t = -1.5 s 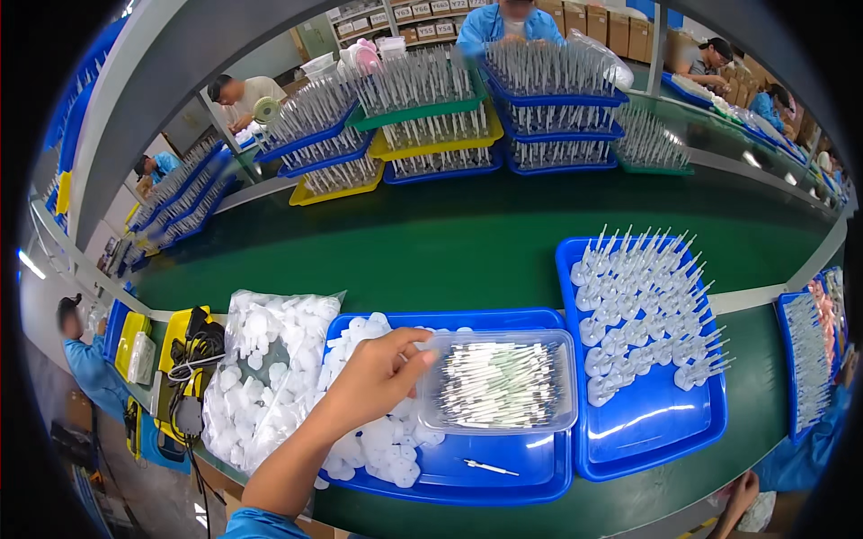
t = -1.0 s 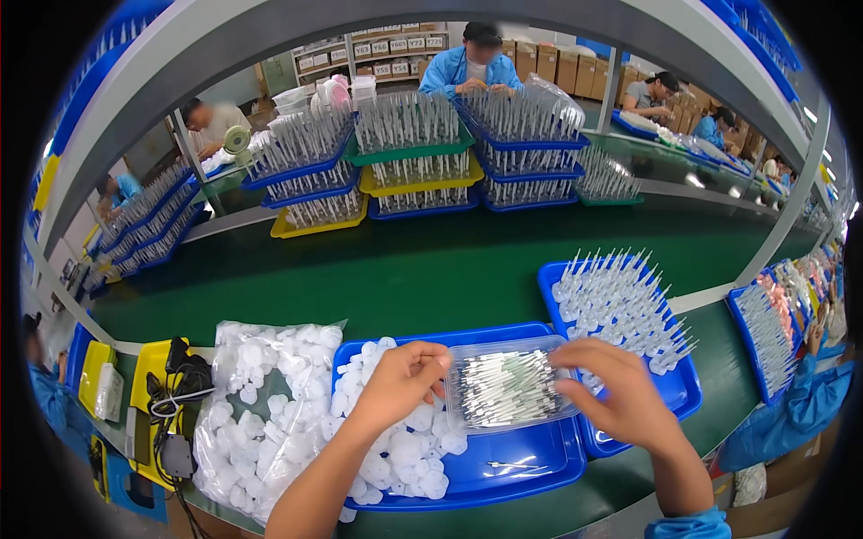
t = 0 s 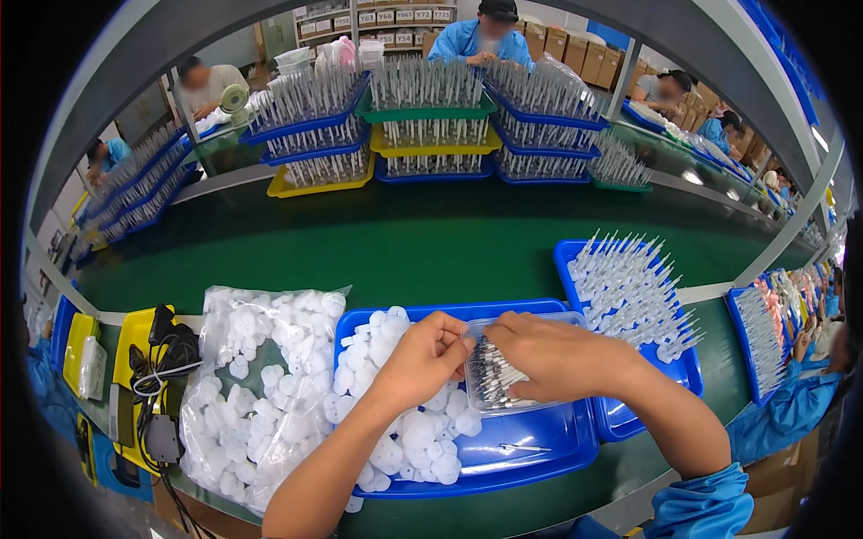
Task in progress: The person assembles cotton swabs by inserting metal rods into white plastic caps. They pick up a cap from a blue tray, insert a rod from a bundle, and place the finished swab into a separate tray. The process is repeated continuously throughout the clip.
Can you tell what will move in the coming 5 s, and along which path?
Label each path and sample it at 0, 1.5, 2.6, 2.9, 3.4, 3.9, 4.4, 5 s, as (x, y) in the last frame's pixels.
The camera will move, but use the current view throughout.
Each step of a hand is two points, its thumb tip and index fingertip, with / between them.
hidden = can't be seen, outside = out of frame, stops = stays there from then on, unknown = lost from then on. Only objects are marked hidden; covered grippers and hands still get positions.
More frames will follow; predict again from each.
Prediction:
handful of white metal-tipped rods: hidden hidden (547, 426) (536, 433) (518, 443) stops
pile of white metal-tipped rods: (495, 376) (556, 344) (521, 362) (527, 367) (531, 369) (560, 354) (503, 383) (506, 387)
right hand: (519, 391)/(497, 337) (507, 388)/(495, 368) (545, 432)/(539, 405) (520, 459)/(517, 443) (502, 480)/(529, 427) (504, 369)/(501, 351) (516, 367)/(507, 360) (521, 365)/(505, 360)

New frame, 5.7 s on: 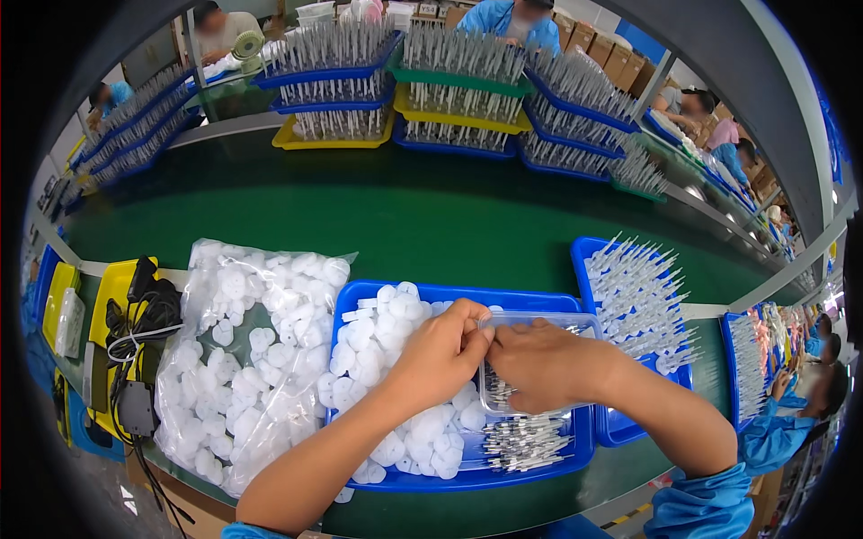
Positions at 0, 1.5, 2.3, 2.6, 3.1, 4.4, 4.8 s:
clear plastic container: (541, 361) (542, 369) (541, 370) (543, 371) (534, 360) (556, 306) (568, 311)
handful of white metal-tipped rods: hidden (509, 394) (524, 365) (539, 290) (572, 375) (544, 416) (544, 416)
pile of white metal-tipped rods: (499, 385) hidden (533, 406) (540, 379) (503, 365) (537, 316) (532, 305)
left hand: (486, 333)/(483, 320) (489, 340)/(487, 329) (479, 343)/(481, 325) (481, 342)/(480, 327) (470, 334)/(469, 318) (456, 276)/(456, 268) (502, 320)/(503, 291)
right hand: (521, 395)/(510, 362) (521, 411)/(500, 391) (519, 391)/(503, 371) (518, 309)/(513, 292) (569, 402)/(555, 369) (593, 285)/(584, 289) (604, 341)/(633, 282)

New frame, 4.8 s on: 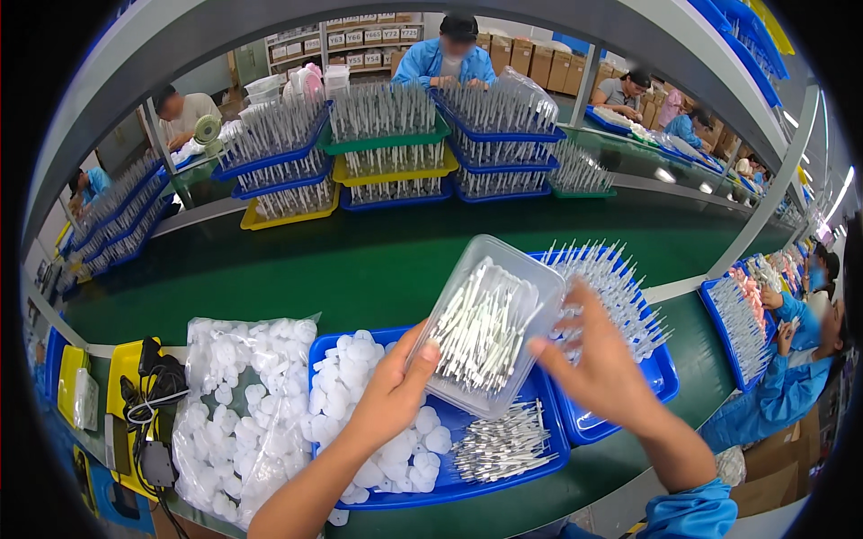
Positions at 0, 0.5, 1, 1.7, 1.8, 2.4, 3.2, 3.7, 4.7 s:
clear plastic container: (485, 326) (512, 351) (510, 354) (524, 267) (523, 270) (300, 153) hidden hidden hidden
pile of white metal-tipped rods: (483, 327) (496, 353) (499, 416) (496, 377) stops
left hand: (434, 346)/(441, 321) (433, 343)/(439, 331) (421, 369)/(447, 368) (502, 416)/(452, 377) (505, 419)/(448, 372) (242, 306)/(335, 260) (371, 447)/(392, 423) (452, 469)/(442, 438) (517, 332)/(500, 325)
right hand: (535, 346)/(555, 285) (539, 311)/(524, 291) (573, 364)/(558, 320) (605, 304)/(578, 238) (607, 302)/(581, 233) (565, 400)/(550, 378) unknown

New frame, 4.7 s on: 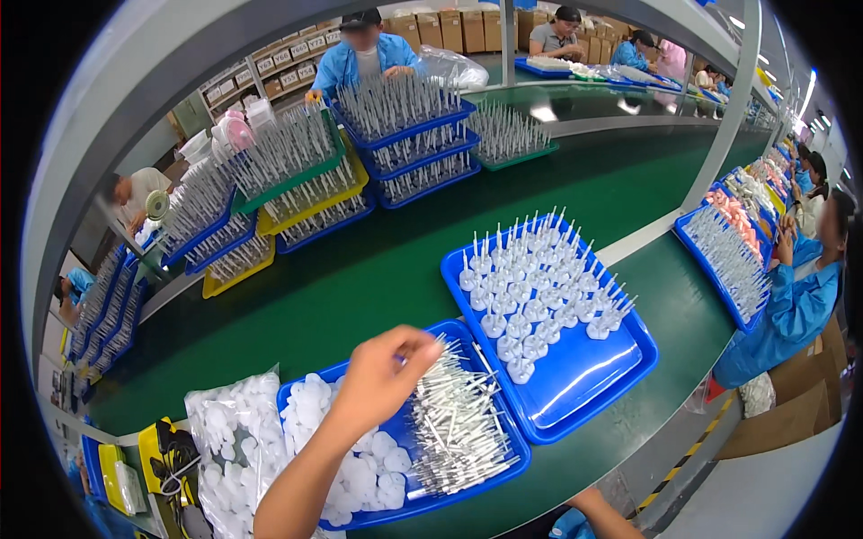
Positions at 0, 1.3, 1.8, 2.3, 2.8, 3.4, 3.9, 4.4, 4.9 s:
white plastic cap: hidden hidden hidden hidden (350, 401) (400, 432) stops
small bunch of white metal-tipped rods: hidden hidden hidden hidden (398, 368) (449, 446) (453, 451) (446, 455) (447, 454)
left hand: (440, 352)/(429, 344) (418, 324)/(409, 313) (442, 435)/(430, 413) (374, 402)/(369, 384) (339, 408)/(346, 392) (383, 438)/(385, 433) (392, 446)/(385, 435) (403, 456)/(386, 440) (403, 457)/(386, 439)
right hand: (530, 476)/(527, 461) (597, 382)/(592, 381) (457, 446)/(445, 405) (401, 374)/(394, 366) (399, 376)/(387, 362) (432, 447)/(426, 430) (435, 454)/(428, 435) stops

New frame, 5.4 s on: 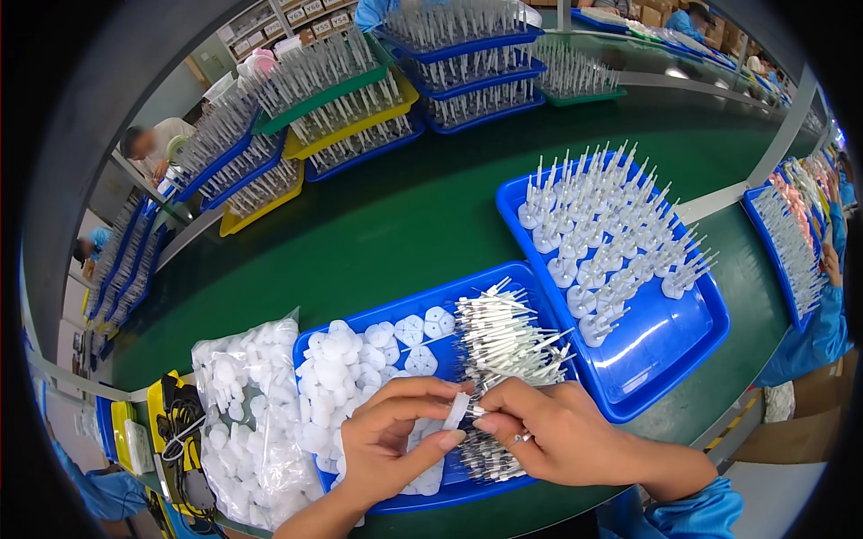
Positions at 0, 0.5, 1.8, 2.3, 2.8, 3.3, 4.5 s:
white plastic cap: (457, 411) (461, 418) (460, 427) (461, 429) (454, 399) (451, 406) (462, 427)
small bunch of white metal-tipped rods: (512, 430) (512, 434) (515, 435) (517, 443) (492, 411) (494, 414) (488, 430)
left hand: (458, 440)/(452, 409) (453, 448)/(457, 421) (460, 447)/(466, 435) (470, 456)/(466, 422) (434, 412)/(444, 389) (444, 432)/(439, 407) (453, 454)/(455, 427)

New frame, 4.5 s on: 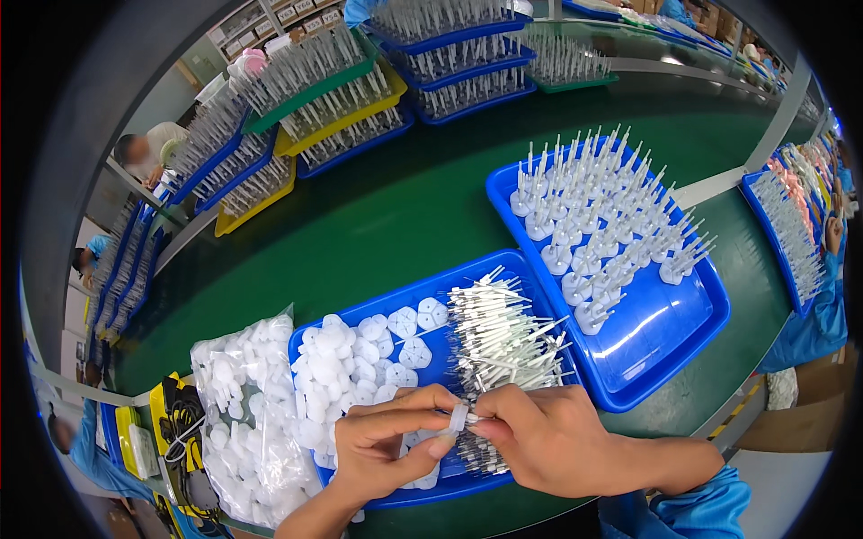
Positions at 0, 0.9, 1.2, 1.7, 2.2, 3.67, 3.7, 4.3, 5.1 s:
white plastic cap: (457, 419) (455, 420) (456, 423) (461, 426) (413, 395) (442, 403) (443, 404) (444, 409) (446, 411)
small bunch of white metal-tipped rods: (483, 422) hidden hidden (521, 429) (550, 401) (474, 407) (475, 406) (469, 407) (516, 425)
left hand: (449, 447)/(450, 419) (456, 440)/(465, 433) (455, 439)/(464, 419) (463, 449)/(454, 403) (396, 401)/(396, 364) (446, 429)/(433, 405) (446, 429)/(433, 405) (440, 433)/(442, 405) (459, 437)/(446, 403)
right hand: (479, 426)/(493, 414) (482, 427)/(478, 411) (483, 426)/(476, 412) (485, 425)/(477, 412) (498, 406)/(503, 380) (477, 420)/(483, 404) (477, 420)/(484, 403) (472, 416)/(489, 406) (478, 417)/(475, 402)

